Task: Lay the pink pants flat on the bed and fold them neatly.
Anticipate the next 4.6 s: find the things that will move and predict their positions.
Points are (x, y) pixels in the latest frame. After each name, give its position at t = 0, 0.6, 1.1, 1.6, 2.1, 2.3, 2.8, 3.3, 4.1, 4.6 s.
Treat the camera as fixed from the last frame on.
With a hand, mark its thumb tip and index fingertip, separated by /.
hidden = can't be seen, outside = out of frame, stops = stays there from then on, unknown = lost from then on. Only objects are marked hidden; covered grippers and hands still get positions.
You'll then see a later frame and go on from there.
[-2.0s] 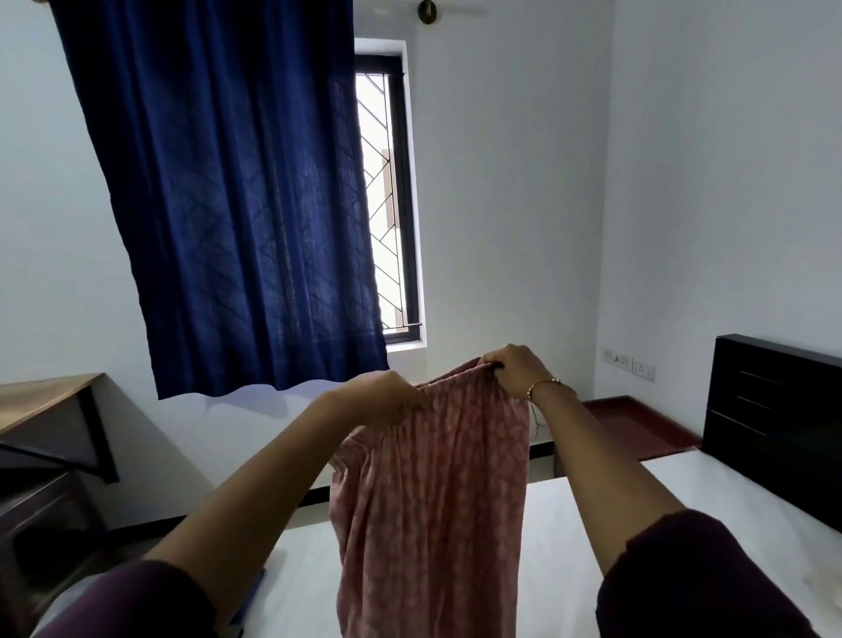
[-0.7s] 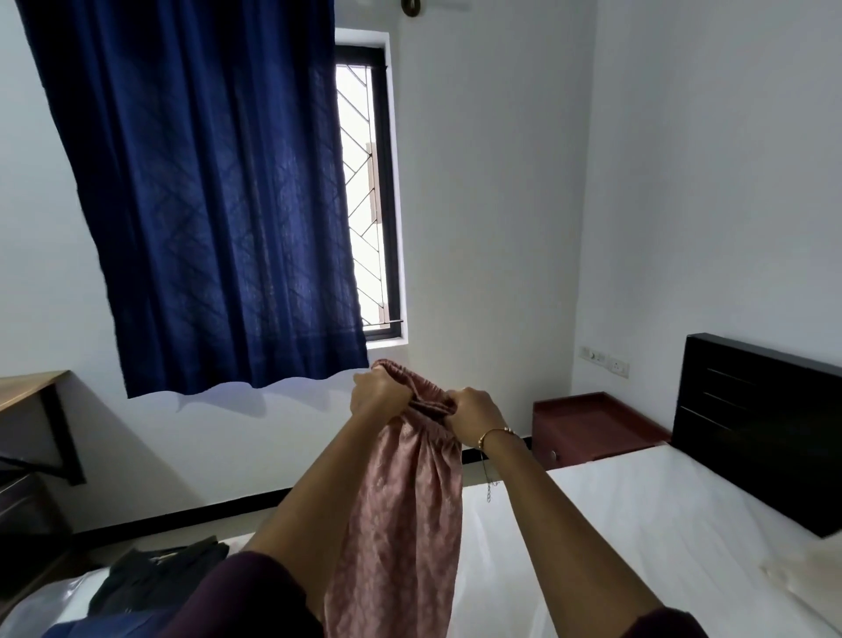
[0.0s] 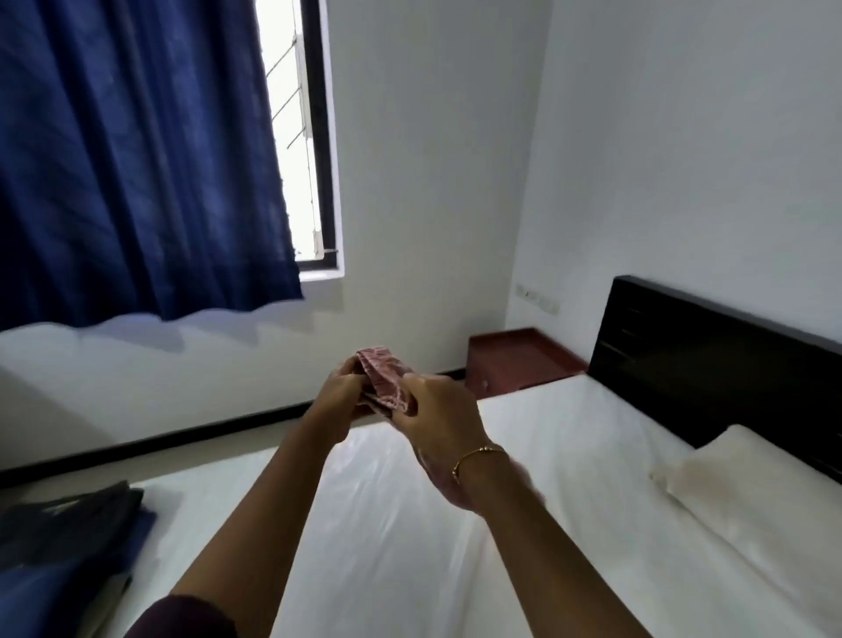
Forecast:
pink patterned pants: (385, 379) outside outside outside outside outside outside outside outside outside
left hand: (362, 395)/(374, 373) outside outside outside outside outside outside outside outside outside
right hand: (377, 414)/(390, 412) outside outside outside outside outside outside outside outside outside

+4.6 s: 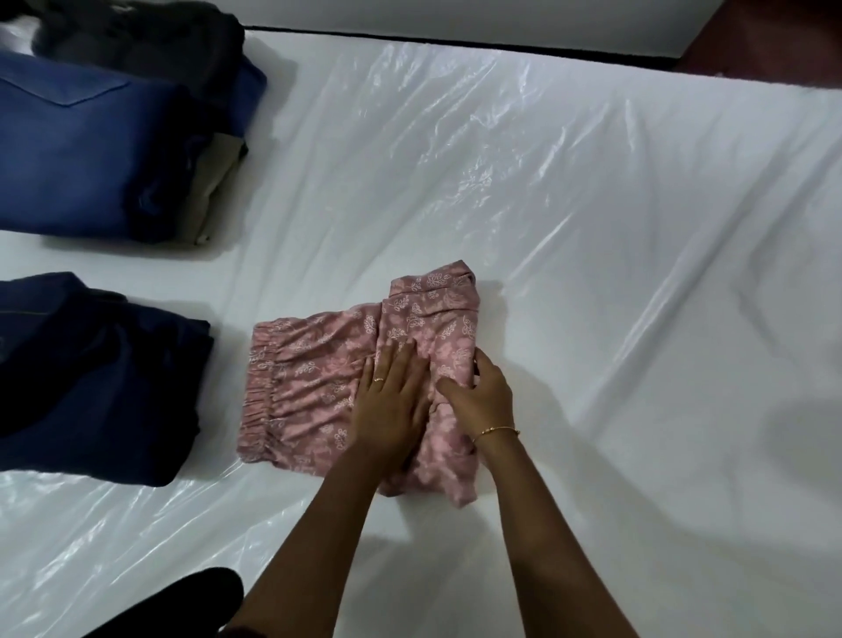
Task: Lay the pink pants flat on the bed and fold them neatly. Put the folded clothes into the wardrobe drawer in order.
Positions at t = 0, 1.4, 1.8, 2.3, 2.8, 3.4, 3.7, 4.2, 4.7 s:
pink patterned pants: (366, 388) (304, 432) (331, 419) (86, 173) (79, 132) (52, 120) (46, 112) (46, 112) hidden
left hand: (428, 389)/(425, 358) (288, 446)/(261, 458) (227, 393)/(247, 385) outside outside outside outside unknown
right hand: (432, 375)/(455, 345) (332, 400)/(340, 386) (363, 396)/(344, 398) (157, 179)/(133, 168) (124, 137)/(133, 123) (89, 136)/(149, 105) outside unknown

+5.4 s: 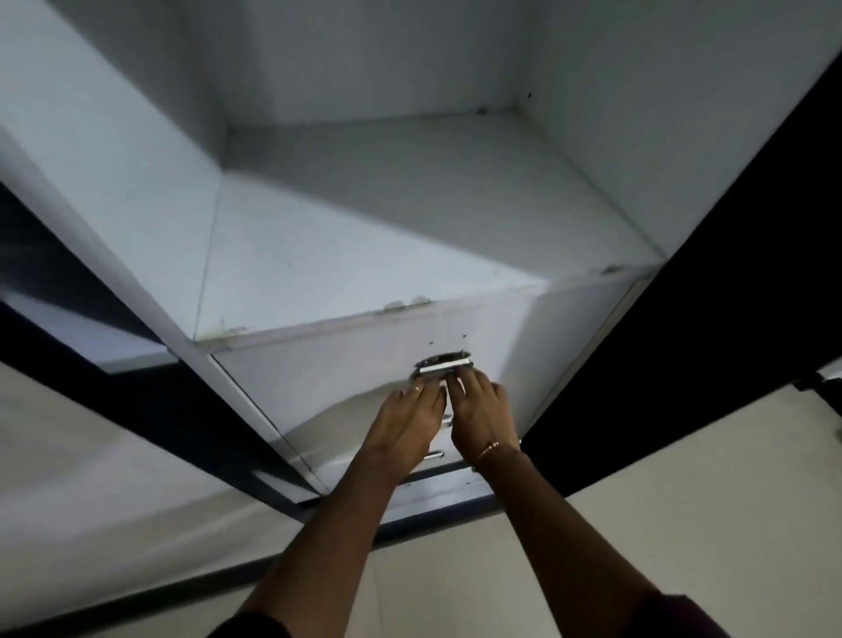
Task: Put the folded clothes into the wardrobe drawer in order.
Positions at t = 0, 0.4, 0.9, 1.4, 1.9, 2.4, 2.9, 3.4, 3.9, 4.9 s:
white drawer with metal handle: (434, 368) (434, 368) (438, 366) (461, 448) (526, 627) outside outside stops
left hand: (409, 440)/(432, 410) (433, 442)/(434, 402) (431, 410)/(432, 356) (468, 509)/(485, 459) outside outside outside unknown
right hand: (458, 432)/(445, 396) (449, 408)/(444, 386) (457, 400)/(459, 347) (484, 483)/(504, 446) outside outside outside unknown

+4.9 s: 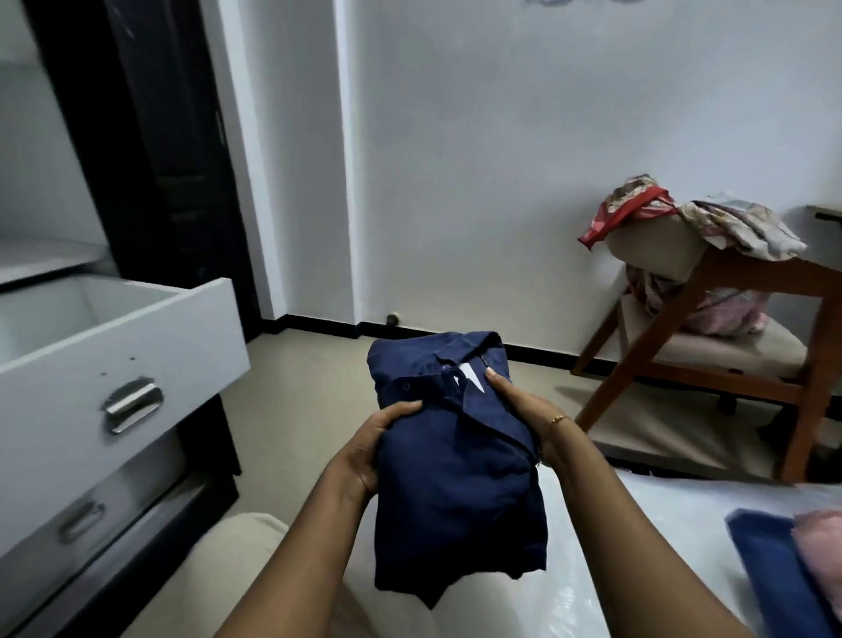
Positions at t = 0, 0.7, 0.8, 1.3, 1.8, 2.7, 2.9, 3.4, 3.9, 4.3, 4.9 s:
folded navy collared shirt: (454, 460) (75, 270) (15, 263) outside outside outside outside outside outside hidden hidden
white drawer with metal handle: (112, 401) (112, 401) (112, 401) (112, 401) (112, 401) (112, 401) (112, 406) (84, 392) (12, 371) outside outside
left hand: (421, 408)/(442, 412) (61, 260)/(82, 254) (13, 256)/(23, 261) outside outside outside outside outside outside outside outside
right hand: (478, 367)/(472, 395) (206, 255)/(170, 285) (141, 261)/(122, 284) (55, 285)/(45, 285) (115, 325)/(111, 329) (30, 318)/(23, 309) (3, 330)/(9, 330) outside outside outside outside

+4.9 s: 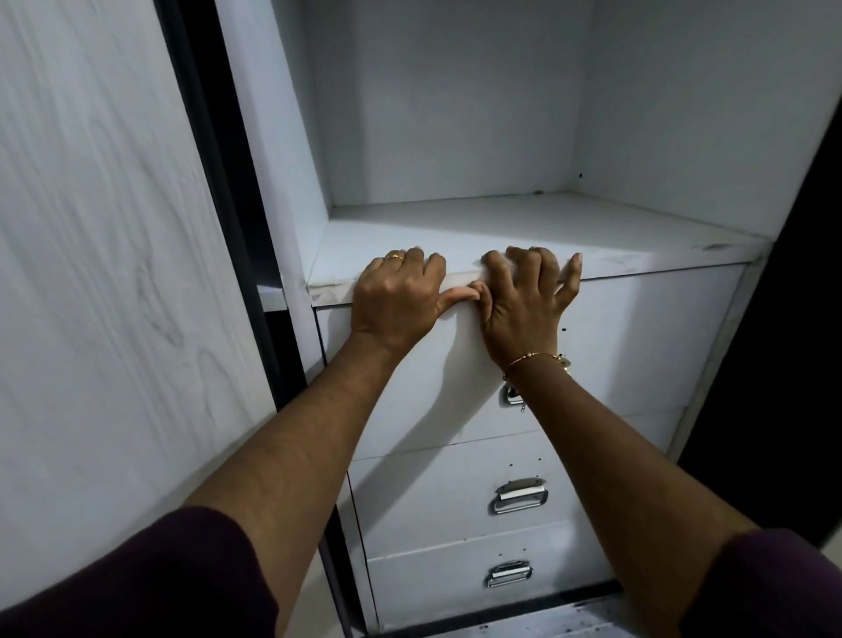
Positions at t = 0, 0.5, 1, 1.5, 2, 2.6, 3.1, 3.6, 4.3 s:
white drawer with metal handle: (513, 495) (513, 495) (513, 495) (528, 507) (530, 516) outside outside outside hidden
left hand: (475, 281)/(421, 284) (482, 494)/(505, 428) (492, 556)/(514, 508) (513, 546)/(512, 503) (510, 578)/(515, 516) outside outside outside unknown
right hand: (482, 276)/(496, 258) (523, 481)/(530, 420) (539, 566)/(523, 511) (541, 546)/(525, 488) (537, 566)/(535, 494) outside outside outside unknown

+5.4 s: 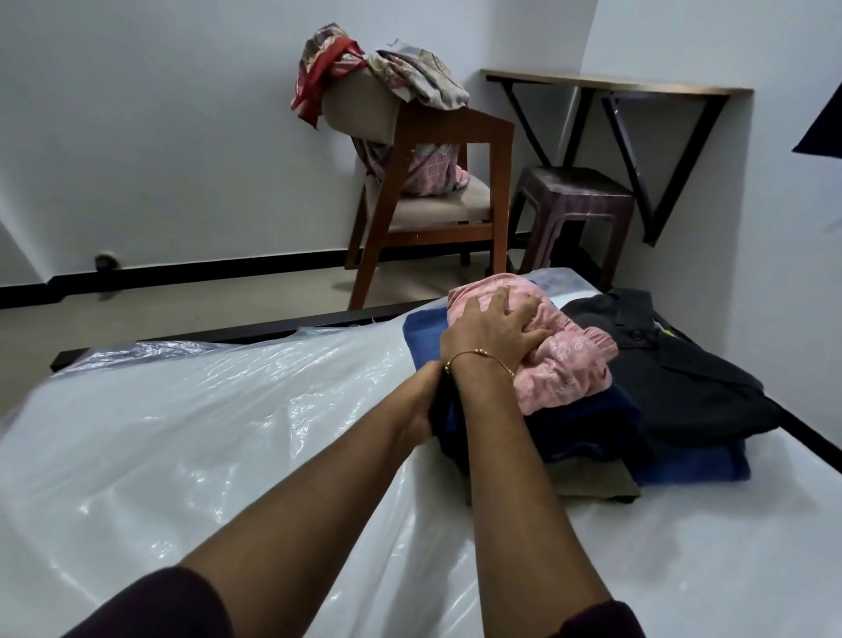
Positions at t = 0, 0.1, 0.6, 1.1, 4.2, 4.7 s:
pink patterned pants: (537, 345) (538, 346) (526, 343) (324, 320) outside hidden
stack of folded blue jeans and olive trousers: (546, 421) (554, 424) (538, 425) (287, 395) outside outside
left hand: (462, 364)/(470, 374) (457, 367)/(475, 379) (443, 358)/(471, 372) (270, 361)/(288, 359) outside unknown
right hand: (458, 324)/(472, 292) (449, 324)/(467, 293) (443, 320)/(463, 291) (281, 288)/(271, 245) outside outside

